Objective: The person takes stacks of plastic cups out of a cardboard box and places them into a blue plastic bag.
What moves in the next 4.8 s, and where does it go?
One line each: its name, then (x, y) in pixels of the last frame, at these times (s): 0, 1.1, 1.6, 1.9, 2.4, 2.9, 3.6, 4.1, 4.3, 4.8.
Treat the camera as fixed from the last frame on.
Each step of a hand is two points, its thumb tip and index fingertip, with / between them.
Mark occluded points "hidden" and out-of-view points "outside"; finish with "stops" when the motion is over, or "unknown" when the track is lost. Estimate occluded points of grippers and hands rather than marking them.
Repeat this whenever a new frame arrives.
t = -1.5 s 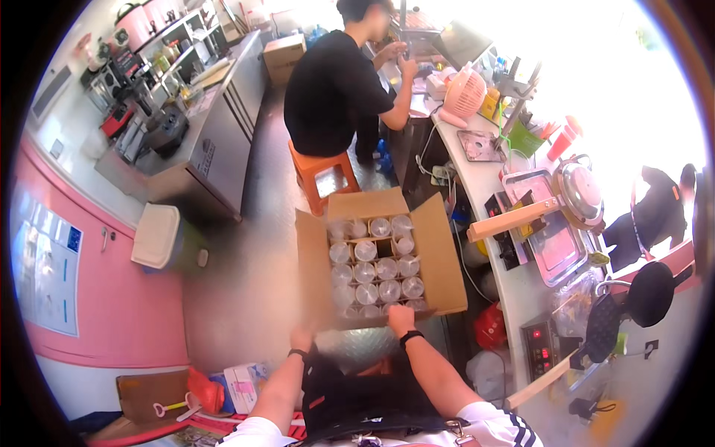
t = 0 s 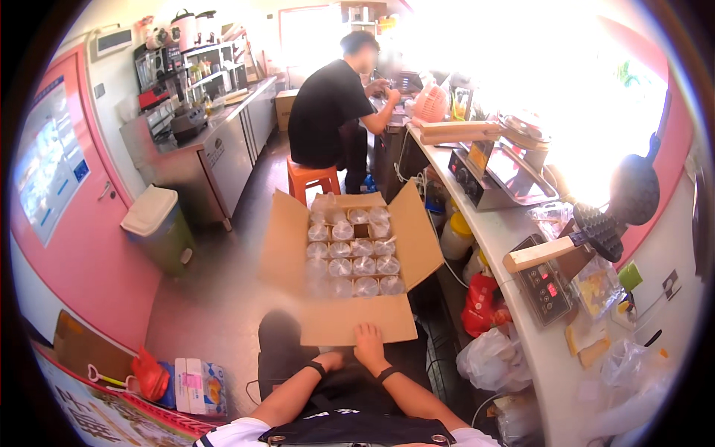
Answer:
open cardboard box: (353, 257) (355, 272) (361, 268) (357, 270) stops
left hand: (345, 365)/(343, 363) (320, 331)/(318, 305) (334, 330)/(326, 313) (328, 332)/(324, 315) (328, 328)/(326, 310) (329, 329)/(324, 312) (325, 328)/(321, 311) (323, 331)/(318, 315) (322, 329)/(318, 312) (314, 323)/(315, 300)
right hand: (360, 344)/(358, 329) (386, 345)/(383, 310) (392, 322)/(389, 298) (378, 309)/(384, 302) (377, 307)/(379, 302) (377, 307)/(380, 302) (394, 239)/(387, 234) (367, 336)/(372, 301) (365, 333)/(372, 302) (360, 329)/(366, 299)

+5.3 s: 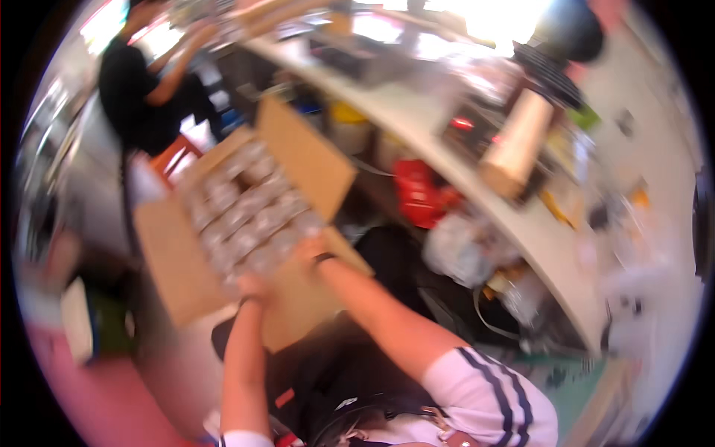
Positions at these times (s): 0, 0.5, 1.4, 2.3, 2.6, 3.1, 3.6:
left hand: (271, 306)/(260, 293) (247, 304)/(242, 307) (263, 319)/(244, 307) (264, 315)/(243, 305) (263, 318)/(243, 306) (248, 303)/(243, 307) (248, 302)/(244, 307)
right hand: (292, 256)/(294, 244) (299, 294)/(279, 259) unknown

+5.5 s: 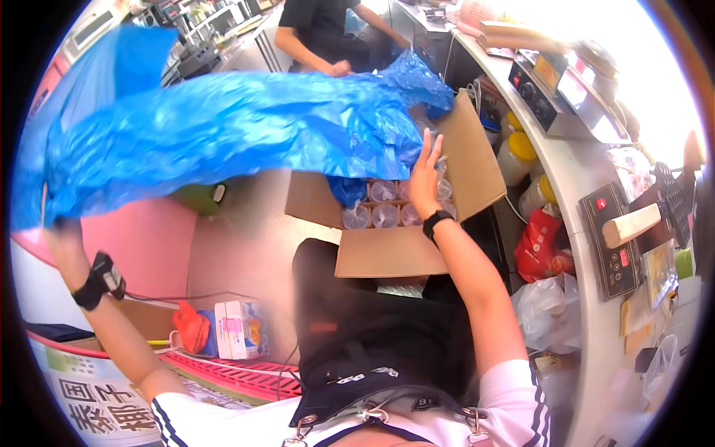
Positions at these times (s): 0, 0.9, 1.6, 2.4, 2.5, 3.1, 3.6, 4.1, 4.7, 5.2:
blue plastic bag: (212, 129) (290, 183) (300, 233) (289, 264) (287, 262) (301, 283) (255, 293) (250, 264) (263, 253) (292, 255)
sleeved stack of clear plastic cups: (411, 216) (411, 216) (411, 216) (411, 216) (411, 216) (411, 216) (411, 216) (413, 212) (419, 194) (422, 193)
left hand: (44, 184)/(54, 166) (267, 262)/(277, 256) (268, 283)/(243, 272) (172, 281)/(168, 279) (158, 288)/(155, 285) (198, 287)/(199, 281) (137, 272)/(142, 261) (176, 274)/(181, 265) (200, 268)/(203, 258) (291, 287)/(288, 276)
right hand: (405, 169)/(425, 135) (338, 221)/(335, 218) (311, 265)/(312, 261) (446, 227)/(450, 224) (453, 221)/(454, 219) (418, 197)/(419, 190) (427, 212)/(433, 203) (406, 216)/(407, 191) (435, 194)/(437, 164) (436, 197)/(436, 168)

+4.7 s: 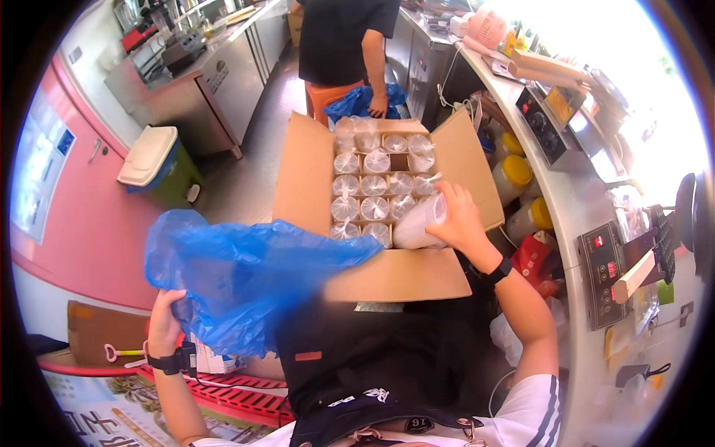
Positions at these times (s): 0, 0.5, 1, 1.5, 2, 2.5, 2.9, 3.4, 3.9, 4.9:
blue plastic bag: (246, 274) (277, 276) (281, 286) (283, 285) (287, 285) (286, 286) (286, 287) (288, 284) (286, 285) (206, 223)
sleeved stack of clear plastic cups: (420, 222) (425, 223) (420, 217) (405, 235) stops
left hand: (179, 294)/(181, 280) (279, 314)/(273, 299) (311, 322)/(309, 319) (311, 323)/(307, 318) (314, 321)/(310, 317) (312, 321)/(308, 317) (312, 321)/(308, 316) (313, 320)/(310, 316) (312, 321)/(310, 317) (93, 172)/(107, 170)
right hand: (435, 222)/(440, 190) (440, 228)/(443, 197) (428, 219)/(433, 188) (394, 298)/(394, 267) (400, 312)/(387, 284) unknown

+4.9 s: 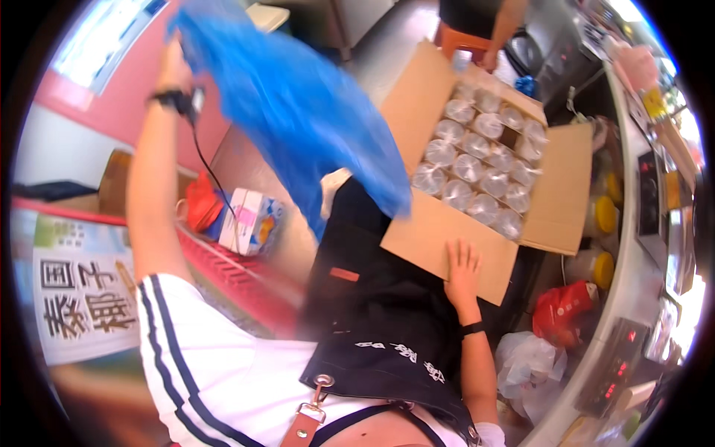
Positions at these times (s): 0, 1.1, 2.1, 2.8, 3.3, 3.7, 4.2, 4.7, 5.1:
blue plastic bag: (296, 112) (250, 152) (266, 196) (276, 211) (257, 213) (257, 216) (267, 216) (243, 169) (264, 168)
left hand: (185, 30)/(203, 32) (191, 188)/(201, 186) (213, 210)/(222, 208) (226, 221)/(235, 222) (217, 227)/(229, 226) (216, 237)/(229, 233) (218, 233)/(230, 231) (171, 133)/(180, 129) (210, 133)/(223, 134)

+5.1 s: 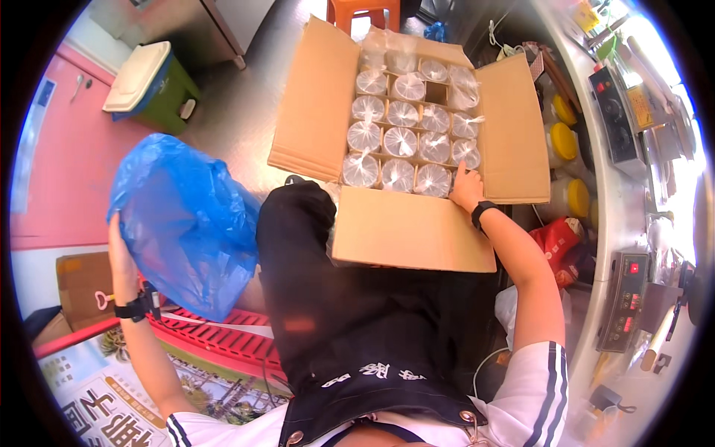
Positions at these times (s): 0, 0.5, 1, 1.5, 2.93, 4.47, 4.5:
blue plastic bag: (184, 223) (204, 215) (219, 230) (209, 264) (200, 251) (184, 260) (178, 262)
sleeved stack of clear plastic cups: (463, 183) (490, 184) (486, 269) (169, 231) hidden hidden hidden
sleeved stack of clear plastic cups: (432, 181) (432, 181) hidden hidden (433, 176) (208, 269) (192, 276)
left hand: (117, 214)/(131, 207) (151, 189)/(160, 186) (166, 195)/(176, 196) (157, 223)/(172, 232) (126, 272)/(131, 260) (147, 288)/(163, 287) (131, 288)/(144, 283)
right hand: (451, 197)/(465, 164) (516, 178)/(528, 144) (583, 341)/(651, 235) (213, 203)/(228, 127) (431, 185)/(443, 156) (208, 256)/(197, 242) (215, 261)/(206, 247)

